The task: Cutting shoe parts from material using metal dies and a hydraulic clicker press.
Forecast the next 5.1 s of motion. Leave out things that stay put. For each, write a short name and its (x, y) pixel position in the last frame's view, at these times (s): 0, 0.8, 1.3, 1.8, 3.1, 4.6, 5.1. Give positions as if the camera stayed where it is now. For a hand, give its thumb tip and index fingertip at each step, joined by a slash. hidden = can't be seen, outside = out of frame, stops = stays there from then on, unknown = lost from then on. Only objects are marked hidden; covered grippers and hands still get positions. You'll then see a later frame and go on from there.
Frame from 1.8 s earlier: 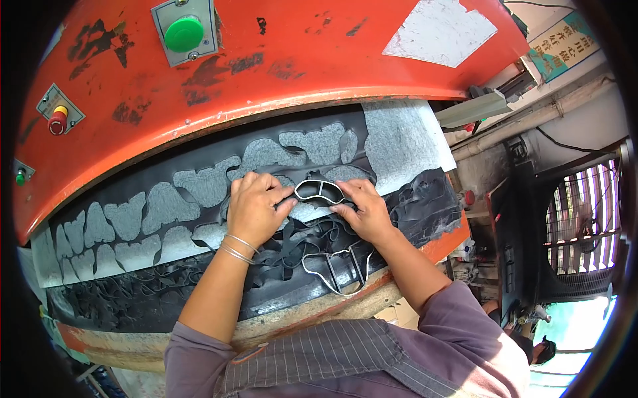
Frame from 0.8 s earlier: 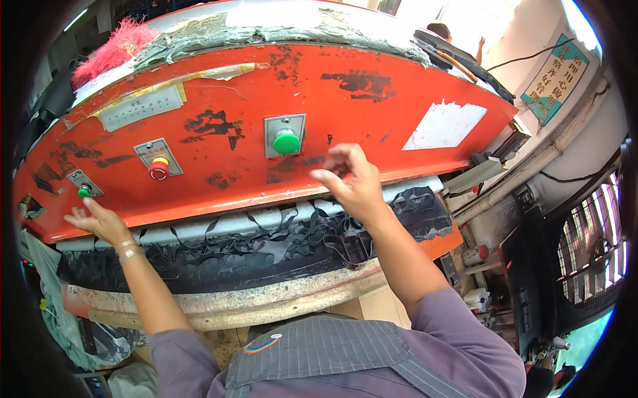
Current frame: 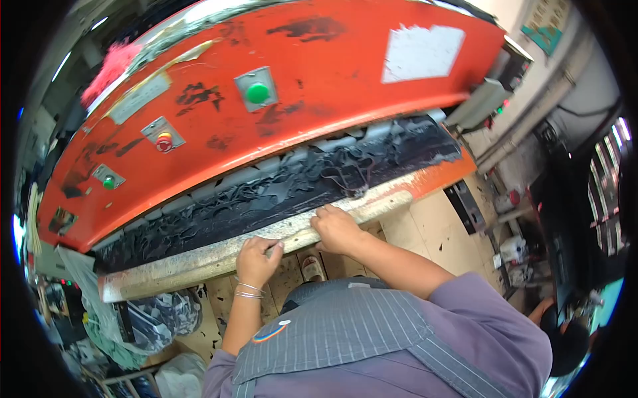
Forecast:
small curved metal die: hidden (321, 144) (311, 202) (242, 257) (229, 243) stops
black leather sheet with cutouts: (259, 191) (259, 191) (259, 191) (259, 191) (256, 154) (257, 162) (256, 157)
small black cut piece: hidden hidden (307, 203) (221, 314) hidden hidden hidden
left hand: (279, 247)/(275, 246) (286, 233)/(279, 212) (298, 228)/(295, 201) (222, 317)/(216, 316) (117, 290)/(113, 286) (129, 196)/(122, 201) (186, 201)/(179, 182)
right hand: (321, 244)/(318, 227) (323, 148)/(323, 134) (319, 213)/(316, 198) (253, 271)/(246, 260) (364, 111)/(378, 111) (373, 126)/(390, 137) (349, 154)/(355, 137)

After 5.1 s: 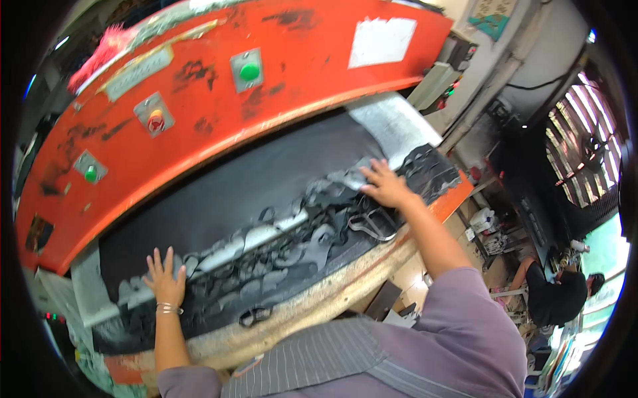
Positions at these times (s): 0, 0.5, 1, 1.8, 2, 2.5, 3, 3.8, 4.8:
large bell-shaped metal die: (374, 224) (389, 227) (353, 303) (134, 272) (134, 272) (133, 273) hidden hidden (133, 253)
black leather sheet with cutouts: (249, 204) (241, 225) stops
left hand: (186, 275)/(170, 253) (200, 339)/(191, 327) (139, 297)/(131, 287) (140, 303)/(120, 293) unknown
right hand: (362, 192)/(363, 170) (393, 243)/(386, 244) (360, 281)/(350, 281) (142, 274)/(141, 262) (150, 281)/(139, 262) (150, 283)/(139, 262) (208, 196)/(221, 166) (145, 274)/(137, 251) (128, 239)/(123, 224)

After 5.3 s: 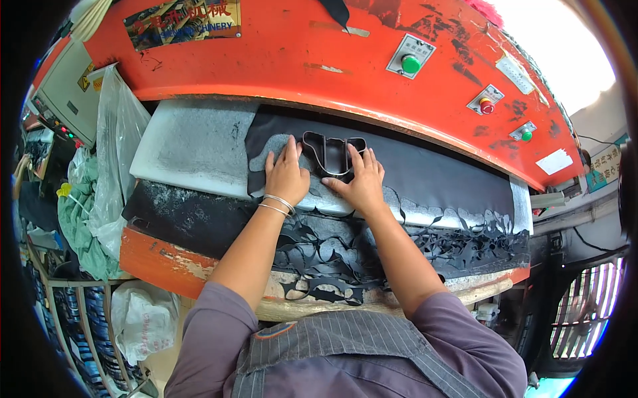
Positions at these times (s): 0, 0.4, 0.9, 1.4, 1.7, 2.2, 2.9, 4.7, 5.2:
large bell-shaped metal die: (332, 153) (337, 154) hidden hidden hidden (333, 170) (375, 163) hidden (368, 193)
left hand: (299, 170)/(286, 137) (301, 173)/(292, 141) (442, 158)/(432, 156) (331, 288)/(315, 291) (311, 308)/(306, 305) (300, 239)/(297, 238) (335, 189)/(335, 156) (378, 303)/(368, 308) (367, 273)/(365, 262)
right hand: (326, 185)/(351, 148) (328, 182)/(356, 148) (555, 173)/(552, 173) (555, 179)/(559, 172) (394, 145)/(402, 127) (315, 167)/(310, 165) (381, 183)/(392, 158) (389, 315)/(389, 306) (360, 176)/(355, 174)

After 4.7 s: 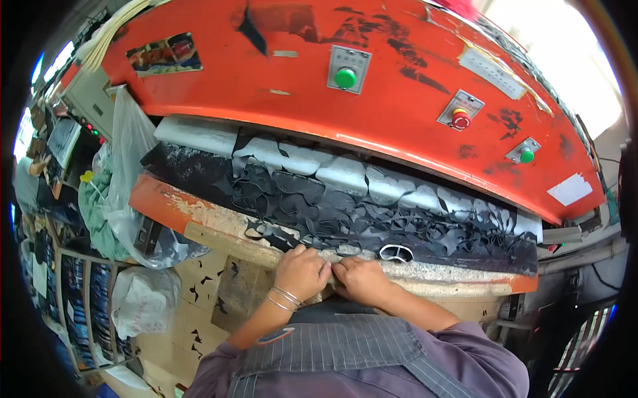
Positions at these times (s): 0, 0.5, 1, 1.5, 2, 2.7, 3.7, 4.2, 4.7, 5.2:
large bell-shaped metal die: hidden (330, 155) (383, 160) (387, 162) (389, 172) hidden (416, 168) (424, 181) (423, 181) (438, 182)
left hand: (329, 265)/(320, 268) (315, 224)/(316, 214) (356, 167)/(351, 138) (356, 170)/(355, 140) (346, 137)/(346, 133) (334, 282)/(329, 280) (379, 192)/(383, 175) (398, 195)/(397, 170) (396, 194)/(396, 173) (353, 95)/(346, 101)
right hand: (339, 282)/(342, 273) (333, 146)/(330, 145) (397, 164)/(410, 166) (381, 188)/(406, 166) (478, 154)/(502, 146) (338, 302)/(339, 278) (421, 159)/(430, 158) (436, 204)/(443, 183) (435, 207)/(442, 186) (508, 159)/(516, 154)

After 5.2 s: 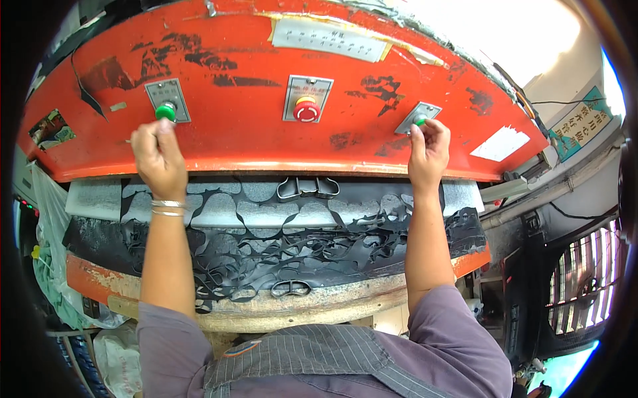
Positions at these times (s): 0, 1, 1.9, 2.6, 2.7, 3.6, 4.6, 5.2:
large bell-shaped metal die: (308, 187) (295, 196) (343, 175) stops
left hand: (176, 120)/(175, 128) (260, 312)/(254, 317) (317, 190)/(305, 159) (312, 193)/(305, 159) (293, 187)/(284, 158) (155, 177)/(154, 184) (262, 311)/(255, 312) (320, 208)/(317, 199)
right hand: (409, 130)/(419, 122) (295, 196)/(294, 191) (350, 186)/(369, 160) (340, 201)/(362, 170) (345, 208)/(368, 176) (398, 195)/(400, 194) (352, 256)/(351, 250) (357, 162)/(356, 158)

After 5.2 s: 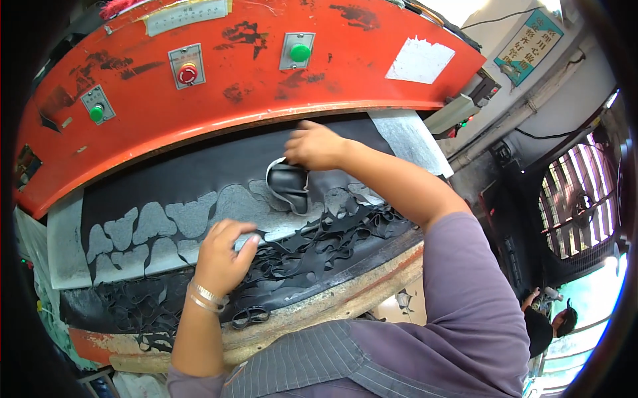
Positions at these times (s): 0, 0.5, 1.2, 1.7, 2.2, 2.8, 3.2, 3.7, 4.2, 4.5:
large bell-shaped metal die: (288, 185) (329, 177) (335, 183) (332, 180) (332, 175) (333, 168) (333, 163) (338, 155) (356, 168) (358, 172)
left hand: (253, 240)/(249, 231) (317, 214)/(297, 186) (324, 212)/(309, 196) (317, 215)/(303, 192) (96, 240)/(71, 226) (340, 318)/(333, 314) (350, 267)/(339, 245) (329, 210)/(314, 187) (338, 193)/(318, 165) (341, 194)/(321, 169)
right hand: (297, 168)/(295, 164) (348, 174)/(345, 161) (362, 196)/(357, 172) (358, 194)/(354, 169) (326, 152)/(343, 132) (361, 311)/(352, 297) (308, 196)/(306, 191) (357, 147)/(358, 146) (368, 192)/(370, 166) (369, 194)/(375, 169)

